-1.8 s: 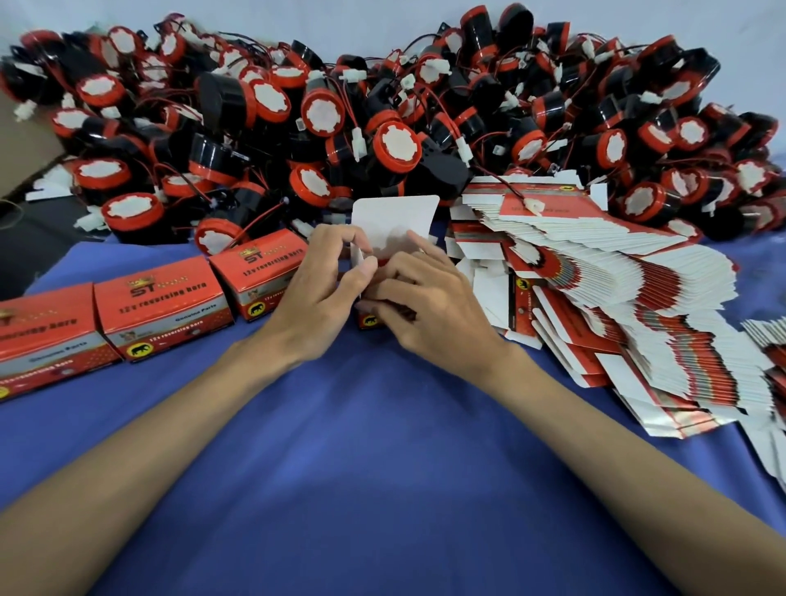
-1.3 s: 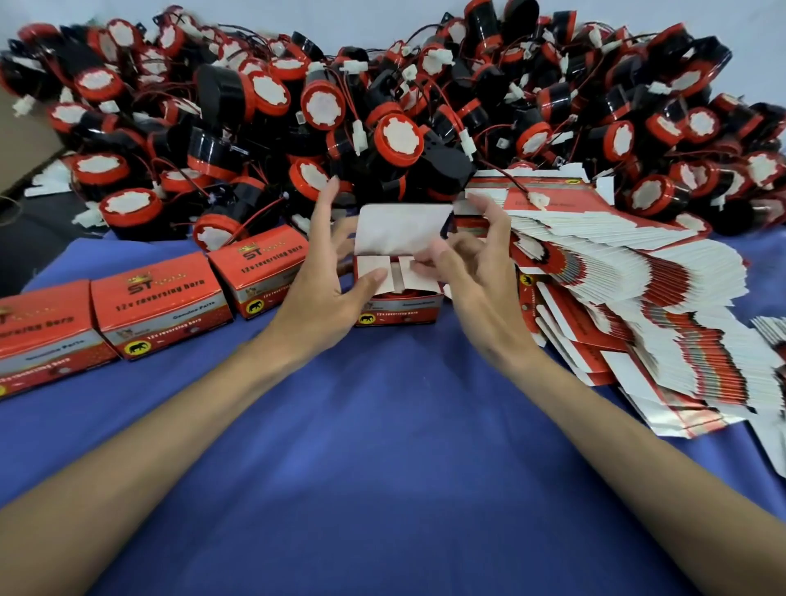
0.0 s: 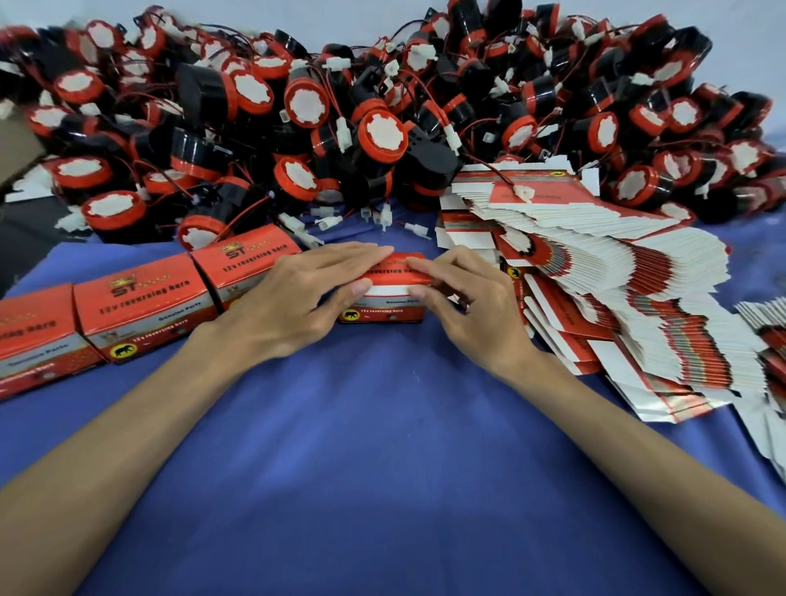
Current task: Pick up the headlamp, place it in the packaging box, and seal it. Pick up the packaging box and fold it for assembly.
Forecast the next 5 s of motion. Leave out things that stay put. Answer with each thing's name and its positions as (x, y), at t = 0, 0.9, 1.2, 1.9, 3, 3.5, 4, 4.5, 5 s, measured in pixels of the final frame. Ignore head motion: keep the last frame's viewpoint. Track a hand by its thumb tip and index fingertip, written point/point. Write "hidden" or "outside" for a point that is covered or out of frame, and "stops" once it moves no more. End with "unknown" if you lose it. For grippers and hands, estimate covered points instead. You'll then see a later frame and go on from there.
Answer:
red packaging box: (386, 288) (392, 292) (391, 293) (292, 262) stops
red packaging box: hidden hidden hidden (490, 232) (380, 280) (379, 273) (410, 273) (392, 270) (400, 272)
red packaging box: (246, 267) (246, 267) (246, 267) (225, 271) (200, 277) stops
red packaging box: (145, 306) (145, 306) (145, 306) (123, 311) (87, 322) stops
left hand: (367, 279)/(384, 242) (386, 296)/(396, 256) (389, 295)/(400, 259) (318, 294)/(363, 255) (359, 256)/(373, 241) (365, 274)/(377, 249) (396, 293)/(421, 276) (370, 263)/(377, 237) (355, 267)/(385, 217)
right hand: (416, 280)/(417, 248) (406, 295)/(402, 275) (406, 297)/(402, 280) (510, 247)/(494, 252) (354, 316)/(412, 221) (385, 293)/(416, 211) (398, 278)/(450, 201) (384, 286)/(423, 200) (441, 282)/(429, 204)

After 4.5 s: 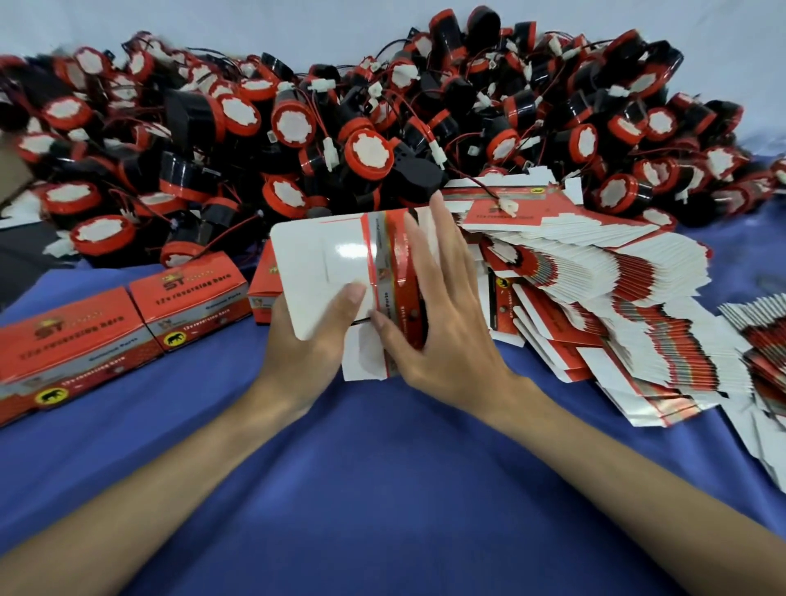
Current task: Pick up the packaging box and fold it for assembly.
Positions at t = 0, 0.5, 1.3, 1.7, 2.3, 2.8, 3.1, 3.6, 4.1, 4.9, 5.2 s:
red packaging box: (381, 285) (389, 286) (394, 311) (393, 321) (392, 324) (376, 303) (387, 320) (405, 308) (421, 288) (406, 332) (399, 341)
left hand: (359, 280)/(365, 254) (345, 283)/(372, 234) (397, 304)/(351, 249) (387, 285)/(391, 311) (385, 285)/(380, 272) (330, 241)/(348, 240) (360, 270)/(337, 251) (394, 314)/(386, 240) (395, 291)/(368, 212) (402, 299)/(348, 224) (388, 292)/(353, 228)
right hand: (374, 301)/(409, 215) (430, 295)/(416, 219) (417, 299)/(422, 234) (428, 293)/(391, 301) (417, 291)/(438, 247) (416, 310)/(430, 229) (415, 311)/(427, 262) (446, 284)/(436, 240) (446, 288)/(429, 239) (444, 311)/(439, 249) (422, 319)/(457, 227)

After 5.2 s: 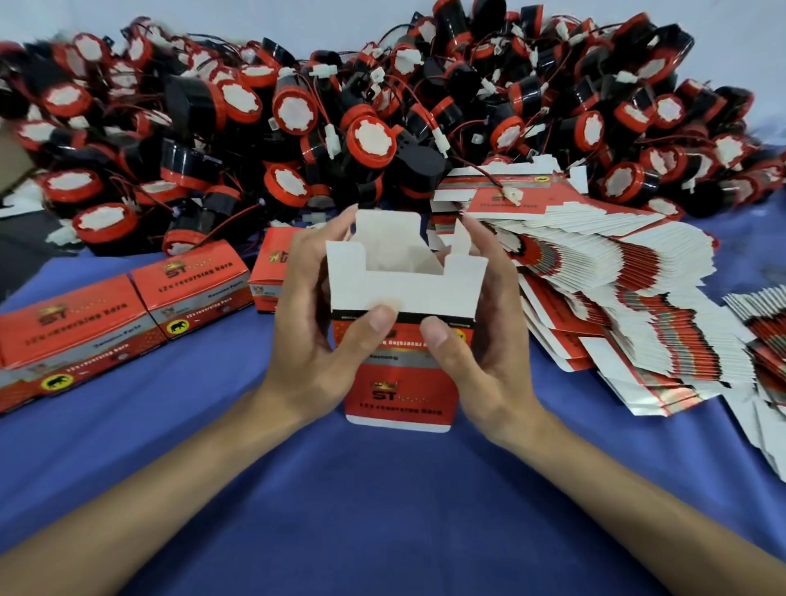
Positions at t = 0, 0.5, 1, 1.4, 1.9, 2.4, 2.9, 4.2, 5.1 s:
red packaging box: (400, 329) (406, 326) (409, 362) (410, 366) (419, 325) (399, 296) (398, 299) (392, 300) (391, 303)
left hand: (389, 280)/(355, 216) (391, 282)/(353, 214) (351, 299)/(323, 273) (384, 307)/(389, 312) (414, 279)/(396, 295) (396, 239)/(382, 249) (396, 240)/(383, 250) (386, 237)/(369, 247) (392, 239)/(384, 244)
right hand: (424, 308)/(460, 214) (426, 301)/(462, 209) (463, 288)/(458, 271) (454, 308)/(463, 283) (449, 255)/(431, 264) (424, 235)/(408, 233) (420, 240)/(426, 209) (400, 250)/(391, 242) (417, 239)/(400, 233)

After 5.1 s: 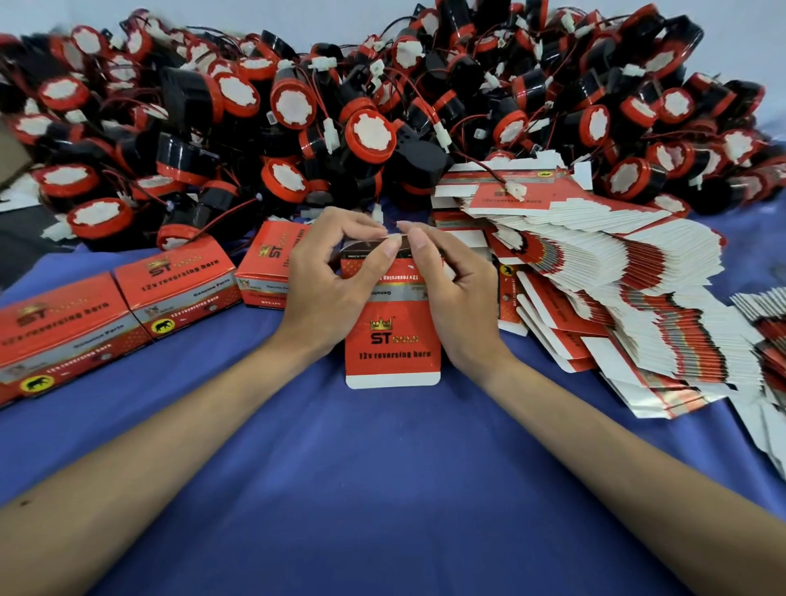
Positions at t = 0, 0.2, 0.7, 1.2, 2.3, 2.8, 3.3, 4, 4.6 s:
red packaging box: (389, 301) (391, 301) (391, 301) (393, 304) hidden (400, 242) (391, 228) (394, 234) (380, 238)
left hand: (390, 236)/(383, 241) (388, 236)/(377, 244) (394, 238)/(378, 262) (405, 237)/(381, 264) unknown
right hand: (416, 236)/(399, 230) (412, 234)/(412, 217) (406, 235)/(403, 262) (410, 236)/(390, 249) unknown

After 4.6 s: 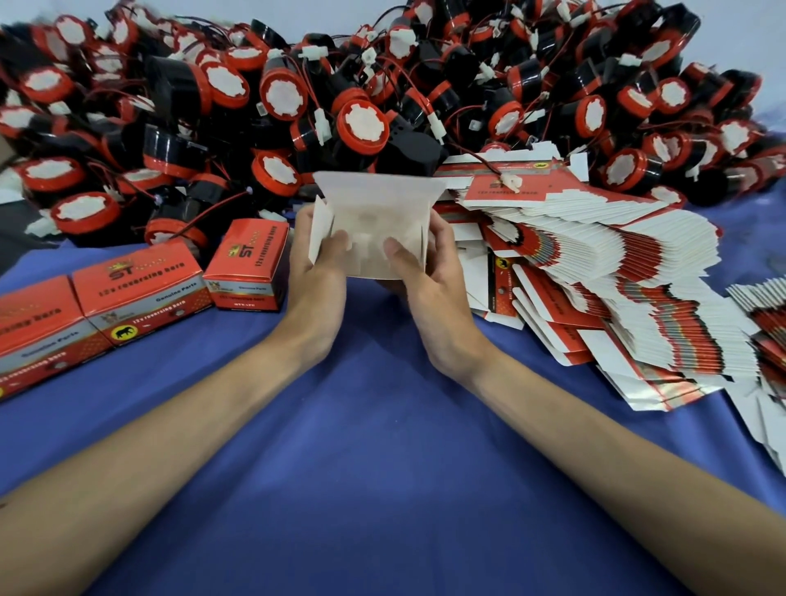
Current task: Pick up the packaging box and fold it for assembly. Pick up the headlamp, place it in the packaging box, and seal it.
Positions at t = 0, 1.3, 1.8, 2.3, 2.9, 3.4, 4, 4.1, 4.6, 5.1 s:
red packaging box: (373, 230) (371, 252) (354, 236) (334, 209) stops
black and red headlamp: (362, 127) (362, 127) (447, 139) (472, 284) (447, 322) (424, 308) (379, 252) (380, 260) (373, 256) (396, 272)
left hand: (346, 233)/(349, 205) (336, 248)/(334, 212) (366, 247)/(311, 181) (435, 289)/(422, 226) (468, 369)/(451, 228) (461, 343)/(447, 249) (425, 265)/(385, 211) (412, 261)/(384, 219) (390, 245)/(382, 222) (426, 280)/(410, 238)
right hand: (383, 242)/(403, 206) (409, 128)/(401, 132) (429, 128)/(436, 115) (428, 286)/(467, 253) (425, 321)/(443, 275) (413, 352)/(434, 233) (436, 301)/(428, 258) (444, 295)/(445, 232) (417, 320)/(406, 275) (421, 297)/(429, 279)

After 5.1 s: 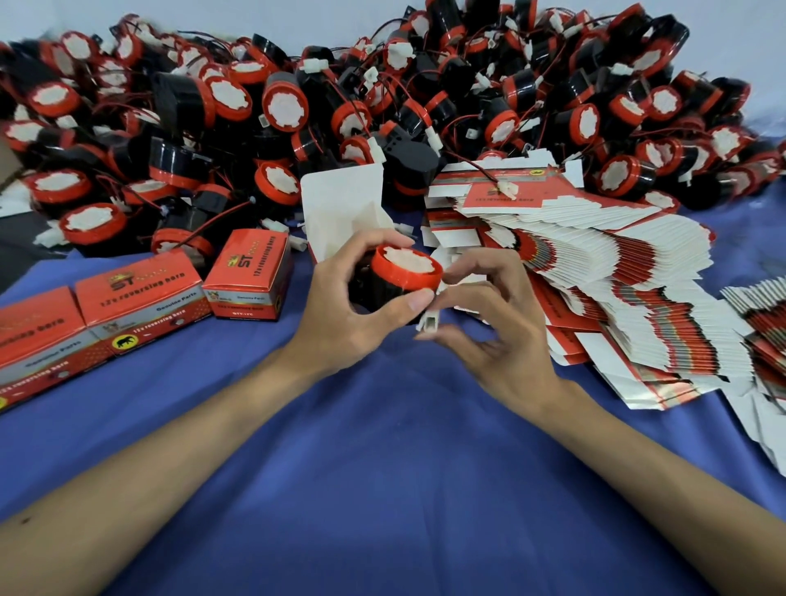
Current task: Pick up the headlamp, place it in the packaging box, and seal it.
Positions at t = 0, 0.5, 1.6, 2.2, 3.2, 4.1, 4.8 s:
red packaging box: (341, 221) (341, 221) (341, 221) (371, 265) (371, 256) (375, 263) (376, 275)
black and red headlamp: (397, 279) (411, 282) (426, 275) (364, 206) (374, 250) hidden hidden
left hand: (426, 286)/(410, 245) (445, 302)/(417, 227) (423, 328)/(424, 227) (346, 244)/(348, 212) (351, 260)/(338, 233) (371, 244)/(353, 195) (391, 273)/(394, 237)
right hand: (421, 303)/(428, 285) (422, 324)/(440, 229) (405, 301)/(422, 238) (350, 227)/(360, 157) (406, 245)/(411, 268) (404, 265)/(396, 229) (406, 259)/(401, 229)

